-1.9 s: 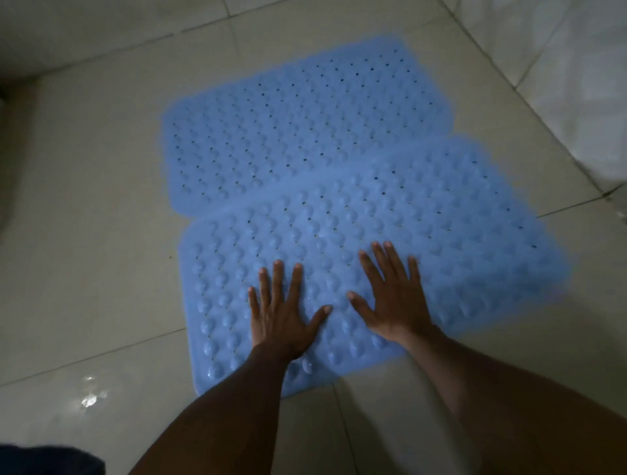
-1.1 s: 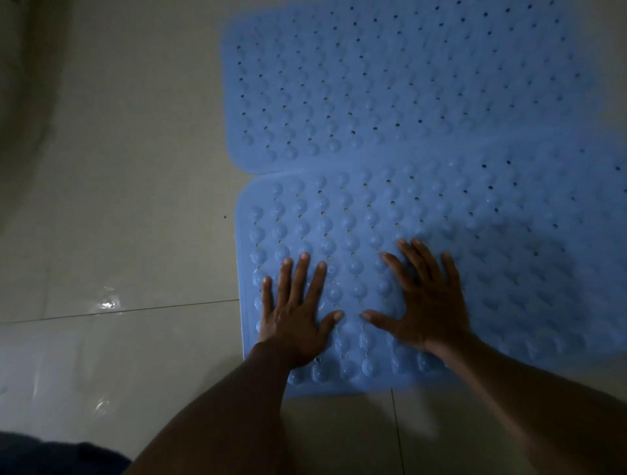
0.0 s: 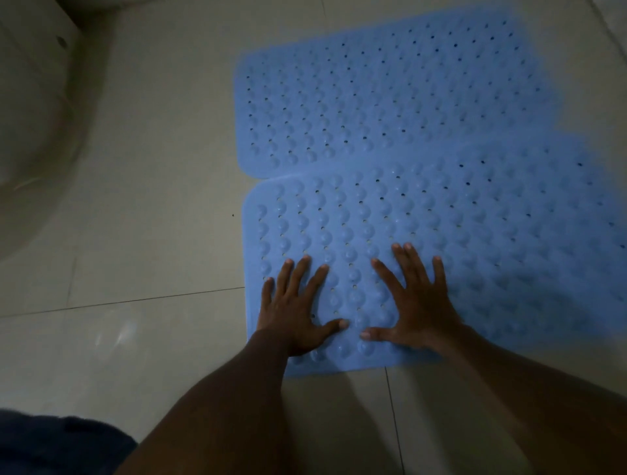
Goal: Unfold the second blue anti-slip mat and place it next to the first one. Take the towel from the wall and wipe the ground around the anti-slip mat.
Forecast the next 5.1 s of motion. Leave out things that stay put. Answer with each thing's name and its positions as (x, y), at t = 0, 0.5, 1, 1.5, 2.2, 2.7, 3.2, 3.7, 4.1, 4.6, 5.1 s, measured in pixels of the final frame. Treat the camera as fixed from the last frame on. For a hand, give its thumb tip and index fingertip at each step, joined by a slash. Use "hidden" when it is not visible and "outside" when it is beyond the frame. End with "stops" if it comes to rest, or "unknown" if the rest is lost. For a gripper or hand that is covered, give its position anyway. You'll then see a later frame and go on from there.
left hand: (344, 323)/(322, 262) (344, 316)/(322, 260) (355, 218)/(342, 147) unknown
right hand: (361, 329)/(377, 259) (359, 316)/(376, 262) (416, 204)/(431, 140) unknown

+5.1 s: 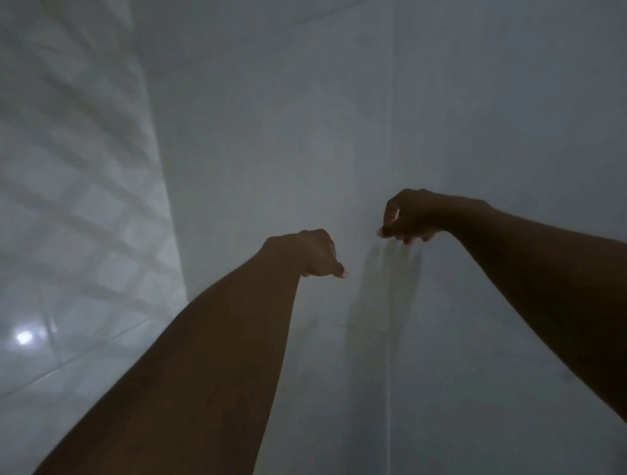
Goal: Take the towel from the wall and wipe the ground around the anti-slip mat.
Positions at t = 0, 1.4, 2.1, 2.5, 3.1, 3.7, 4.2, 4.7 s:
red and black towel: hidden outside (347, 324) outside outside hidden hidden hidden
left hand: (350, 272)/(332, 264) outside (300, 266)/(305, 281) outside unknown
right hand: (377, 233)/(394, 235) outside (375, 278)/(374, 287) (121, 390)/(79, 370) outside unknown

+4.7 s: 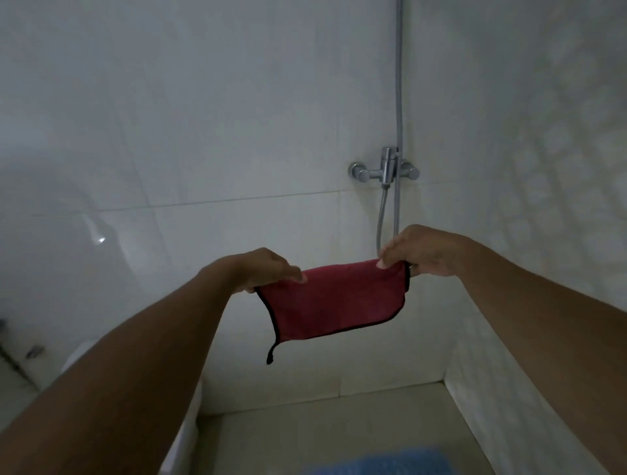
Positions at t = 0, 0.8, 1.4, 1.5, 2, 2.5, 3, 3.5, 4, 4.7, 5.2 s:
red and black towel: (335, 299) (318, 279) (323, 288) (324, 295) (297, 348) (277, 397) outside outside outside outside outside
left hand: (301, 279)/(291, 285) (316, 268)/(310, 268) (306, 277)/(306, 285) (319, 286)/(305, 298) (285, 347)/(273, 351) (251, 402)/(250, 396) outside outside outside outside outside
right hand: (379, 269)/(381, 264) (327, 263)/(310, 261) (329, 278)/(322, 277) (325, 285)/(322, 282) (312, 341)/(302, 335) (294, 387)/(287, 381) outside outside outside outside outside

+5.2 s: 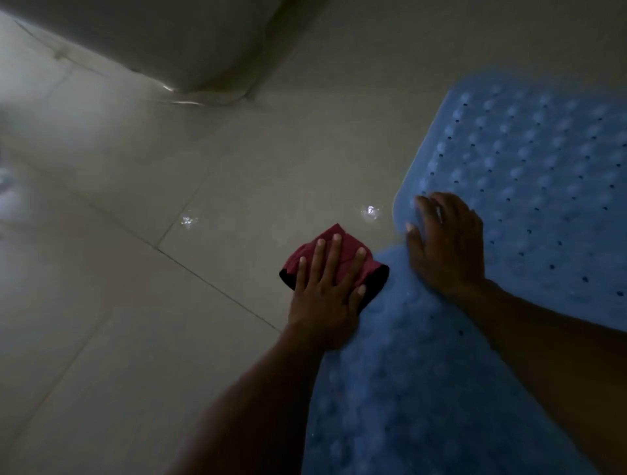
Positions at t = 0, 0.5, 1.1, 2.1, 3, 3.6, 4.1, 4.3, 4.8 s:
red and black towel: (333, 262) (377, 174) (395, 131) (416, 83) (482, 45) (593, 42) (592, 46) (592, 46) outside
left hand: (363, 285)/(358, 246) (410, 179)/(400, 149) (426, 138)/(412, 113) (446, 92)/(429, 73) (513, 69)/(482, 59) (617, 69)/(595, 60) (539, 127)/(537, 92) (541, 125)/(540, 90) (548, 119)/(555, 88)
right hand: (415, 226)/(424, 202) (464, 139)/(478, 120) (483, 125)/(504, 100) (482, 126)/(502, 105) (576, 126)/(595, 114) (575, 137)/(596, 113) (560, 147)/(584, 122) (604, 87)/(622, 74) outside/(620, 68)

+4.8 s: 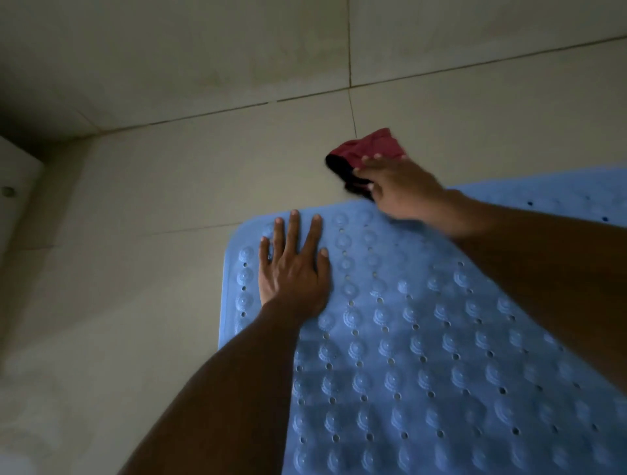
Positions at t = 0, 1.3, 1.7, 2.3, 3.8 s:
red and black towel: (365, 161) outside outside outside outside
left hand: (322, 247)/(313, 214) (604, 319)/(544, 255) outside outside outside
right hand: (371, 186)/(356, 167) outside outside outside outside

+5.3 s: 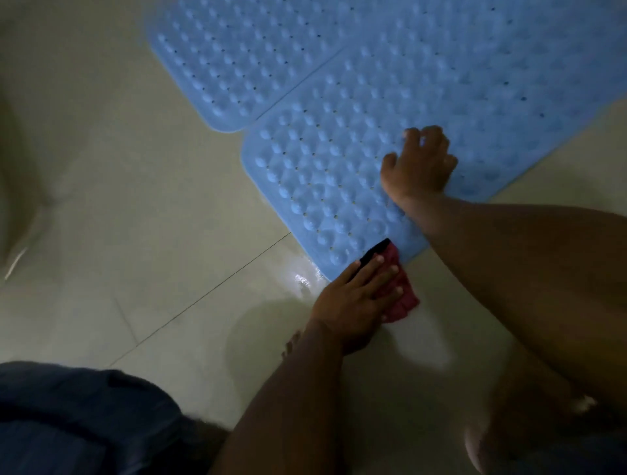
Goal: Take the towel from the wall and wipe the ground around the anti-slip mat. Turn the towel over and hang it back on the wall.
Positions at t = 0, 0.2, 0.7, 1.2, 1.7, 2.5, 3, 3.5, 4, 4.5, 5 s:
red and black towel: (389, 282) (333, 291) (259, 223) (251, 200) outside hidden hidden hidden hidden hidden outside
left hand: (379, 315)/(394, 286) (332, 318)/(338, 289) (278, 232)/(257, 210) (245, 189)/(235, 191) outside unknown
right hand: (395, 158)/(408, 143) (377, 134)/(389, 119) (344, 150)/(356, 132) (342, 150)/(353, 138) outside unknown

